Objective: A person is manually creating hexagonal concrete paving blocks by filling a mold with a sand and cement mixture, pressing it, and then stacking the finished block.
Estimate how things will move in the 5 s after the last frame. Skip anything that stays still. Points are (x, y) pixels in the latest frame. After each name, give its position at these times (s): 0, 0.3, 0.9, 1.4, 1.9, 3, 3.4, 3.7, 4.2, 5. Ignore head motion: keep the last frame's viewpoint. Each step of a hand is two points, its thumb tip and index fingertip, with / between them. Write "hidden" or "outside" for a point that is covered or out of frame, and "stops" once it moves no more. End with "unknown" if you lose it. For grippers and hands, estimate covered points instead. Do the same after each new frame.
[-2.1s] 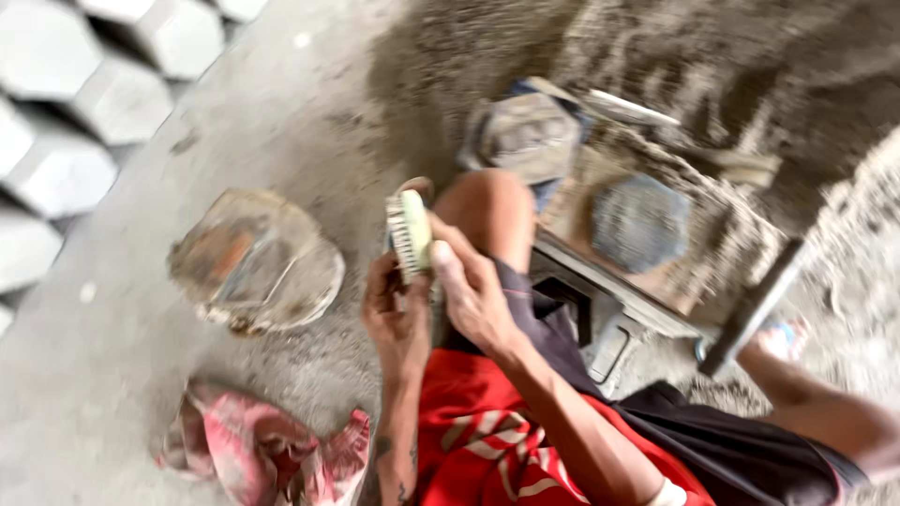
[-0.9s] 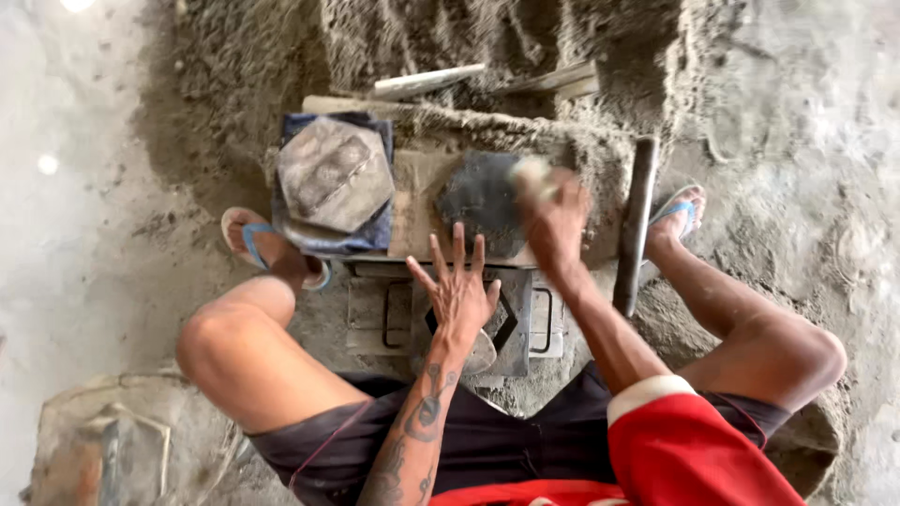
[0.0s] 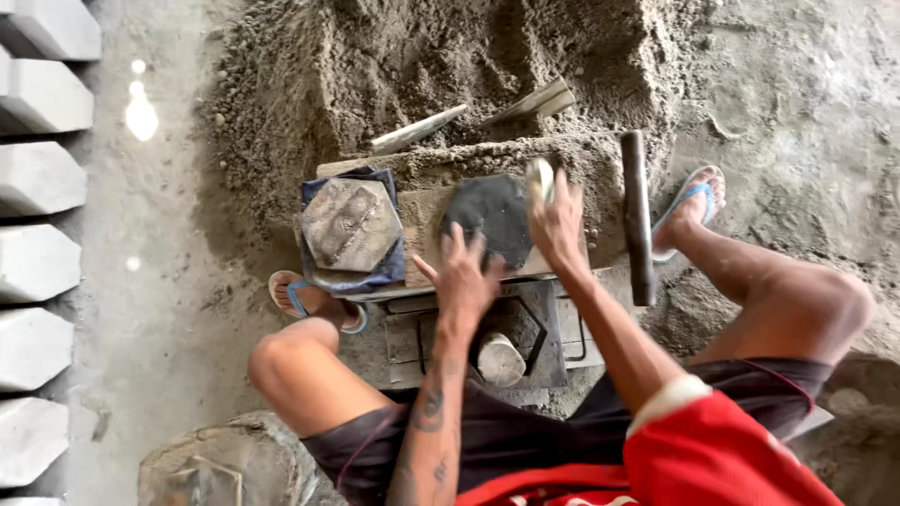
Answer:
green scrub brush: (541, 181) (527, 207) (485, 264) (477, 192) (495, 172) (529, 203) (535, 211) (510, 211) (220, 419) (256, 496)
dark hexagonal base plate: (489, 221) (486, 224) (481, 241) (481, 241) (481, 241) (490, 227) stops
left hand: (495, 260)/(477, 232) (471, 240)/(452, 235) (491, 299)/(445, 235) (501, 302)/(425, 247) (500, 294)/(423, 249) (497, 281)/(438, 232) (490, 281)/(445, 225) (485, 242)/(441, 217) (226, 434)/(191, 425) outside
right hand: (523, 192)/(546, 171) (520, 211)/(520, 210) (497, 273)/(483, 258) (484, 219)/(465, 203) (496, 200)/(492, 179) (527, 219)/(551, 181) (535, 225)/(561, 191) (519, 222)/(523, 196) (243, 424)/(233, 404) (277, 480)/(291, 482)

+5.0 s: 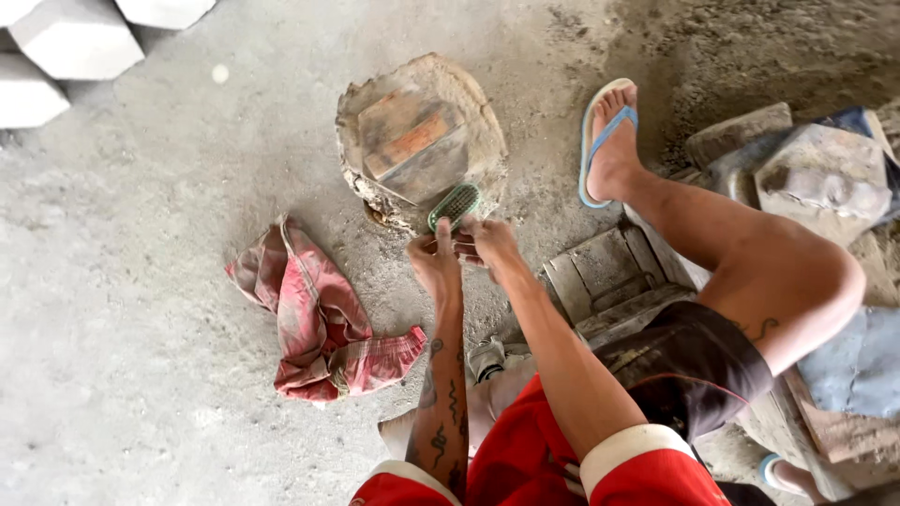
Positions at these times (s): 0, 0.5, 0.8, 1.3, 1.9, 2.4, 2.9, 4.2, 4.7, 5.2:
steel hexagonal mold with handles: (762, 430) (762, 430) (762, 430) (620, 358) (688, 416) (874, 389) (885, 385) (847, 366) stops
pale wooden paddle: outside outside outside outside outside outside outside (895, 223) outside outside
left hand: (442, 221)/(431, 238) (896, 387)/(888, 316) (888, 503)/outside (645, 292)/(605, 275) (704, 301)/(665, 298) (883, 255)/(835, 256) outside/(856, 254) (881, 223)/(881, 204) outside outside
right hand: (471, 219)/(466, 230) outside/(882, 312) outside (659, 401)/(671, 406) (785, 498)/(746, 491) outside outside outside outside outside

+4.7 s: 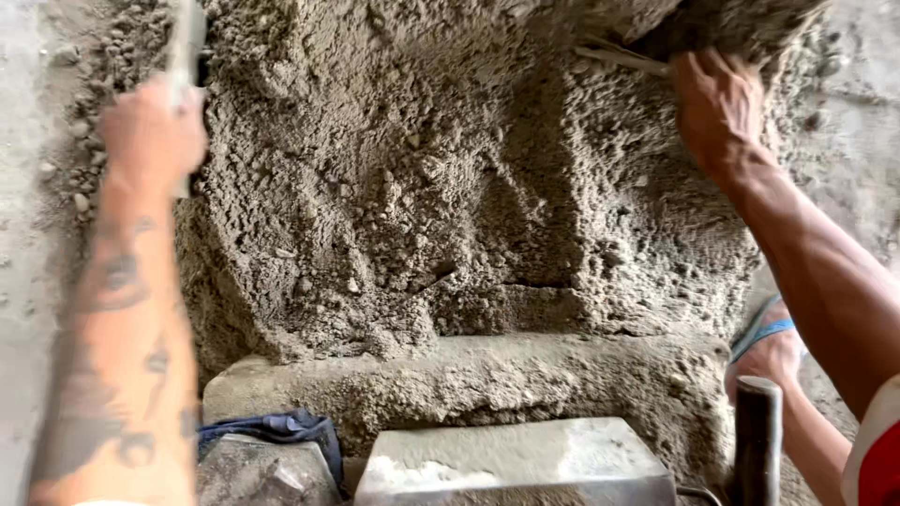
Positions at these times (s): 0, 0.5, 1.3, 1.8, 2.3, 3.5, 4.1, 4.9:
pale wooden paddle: (184, 77) (400, 193) (411, 258) outside outside outside outside outside
brown wooden paddle: (647, 63) (567, 199) (572, 216) (720, 373) (583, 434) (473, 338) (607, 449) outside
left hand: (168, 89)/(160, 88) (400, 233)/(396, 227) (386, 267)/(409, 229) outside outside outside outside outside
right hand: (670, 83)/(675, 70) (571, 216)/(564, 201) (585, 252)/(592, 214) (632, 491)/(719, 435) (631, 500)/(605, 470) (536, 347)/(514, 351) outside/(606, 491) outside

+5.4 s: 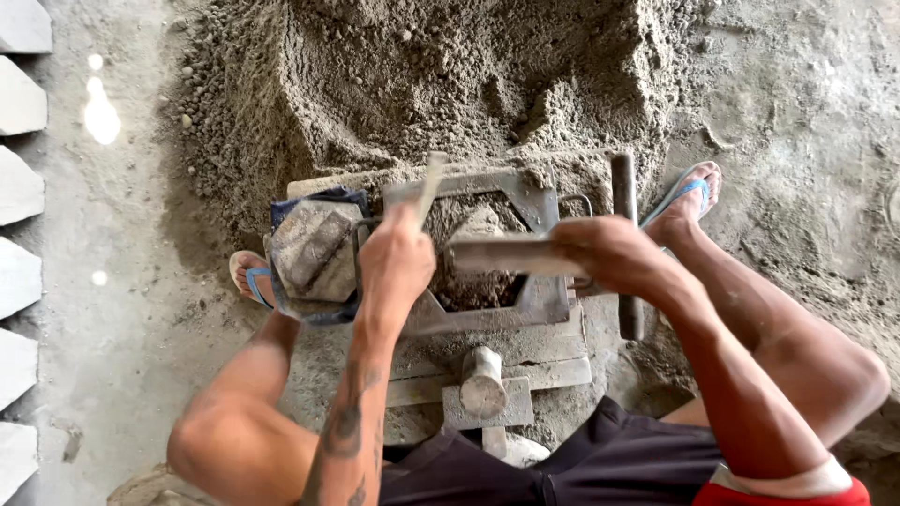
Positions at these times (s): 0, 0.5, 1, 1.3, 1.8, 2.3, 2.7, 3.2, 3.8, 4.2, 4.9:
pale wooden paddle: (422, 208) (398, 190) (397, 197) (396, 188) (444, 224) (427, 235) (439, 201) (393, 237) (390, 239) (416, 222) (423, 227)
brown wooden paddle: (517, 256) (614, 114) (550, 143) (537, 122) (488, 165) (503, 229) (507, 298) (542, 125) (455, 152) (515, 152) (521, 205)
left hand: (420, 238)/(426, 199) (400, 217)/(391, 208) (400, 220)/(393, 214) (402, 216)/(394, 202) (432, 254)/(435, 237) (446, 248)/(432, 238) (434, 222)/(441, 192) (407, 268)/(400, 257) (401, 264)/(396, 256) (427, 238)/(416, 222) (444, 240)/(429, 226)
right hand: (560, 242)/(556, 244) (629, 107)/(622, 89) (543, 135)/(531, 134) (536, 125)/(530, 121) (535, 199)/(511, 187) (528, 281)/(517, 256) (544, 267)/(547, 275) (571, 130)/(557, 120) (484, 162)/(470, 159) (544, 201)/(538, 195) (533, 251)/(521, 234)

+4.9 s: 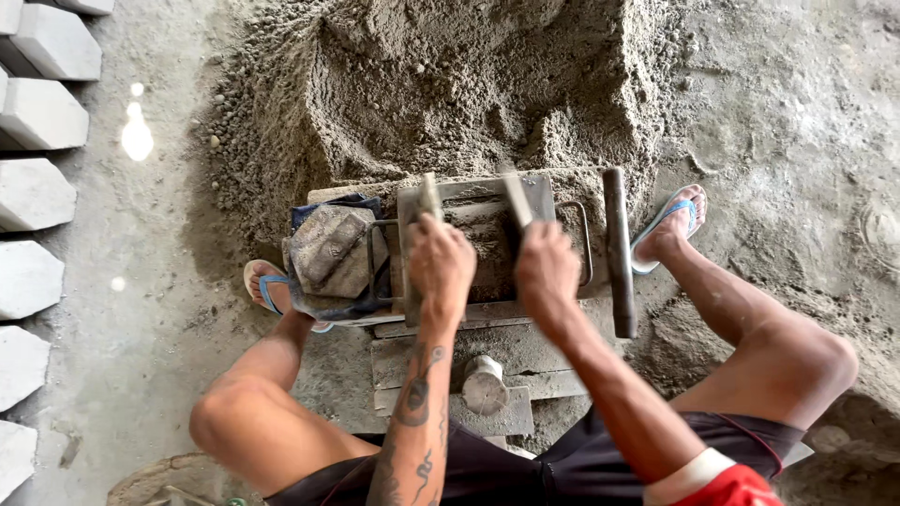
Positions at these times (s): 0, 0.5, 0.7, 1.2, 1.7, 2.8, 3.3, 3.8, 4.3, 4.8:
pale wooden paddle: (432, 218) (459, 220) (437, 184) (398, 140) (410, 154) stops
brown wooden paddle: (519, 204) (496, 272) (507, 252) (524, 114) (480, 135) (485, 145) stops
hexagonal press lid with rusty handle: hidden hidden hidden hidden hidden outside outside outside outside (194, 417)
left hand: (450, 230)/(436, 220) (469, 207)/(486, 211) (448, 181)/(472, 187) (402, 138)/(410, 133) (410, 160)/(413, 153) (317, 302)/(308, 255) outside outside outside (240, 422)/(199, 411)
right hand: (530, 246)/(519, 232) (523, 271)/(531, 270) (543, 247)/(532, 247) (560, 122)/(546, 122) (496, 154)/(493, 134) (396, 236)/(356, 246) outside (171, 496)/(153, 505) (165, 498)/(149, 503) (196, 408)/(207, 381)

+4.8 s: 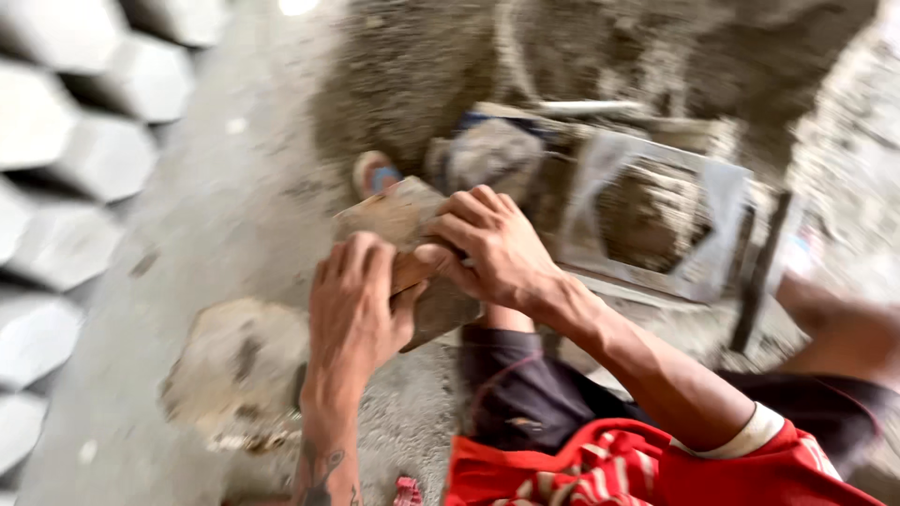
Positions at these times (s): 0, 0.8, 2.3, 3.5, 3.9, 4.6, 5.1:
hexagonal press lid with rusty handle: (408, 264) (673, 210) (669, 210) (648, 209) (651, 215) stops
dark metal pipe: (764, 270) (764, 270) (764, 270) (870, 149) (768, 184) (683, 244) (723, 278)
left hand: (420, 289)/(394, 263) (658, 235)/(663, 198) (651, 214)/(660, 208) (616, 249)/(631, 166) (617, 252)/(624, 177) (615, 247)/(628, 171) (645, 238)/(653, 175)
right hand: (426, 255)/(432, 236) (705, 191)/(698, 218) (712, 206)/(702, 220) (859, 192)/(763, 242) (778, 209)/(733, 260) (692, 239)/(665, 284) (742, 278)/(696, 310)

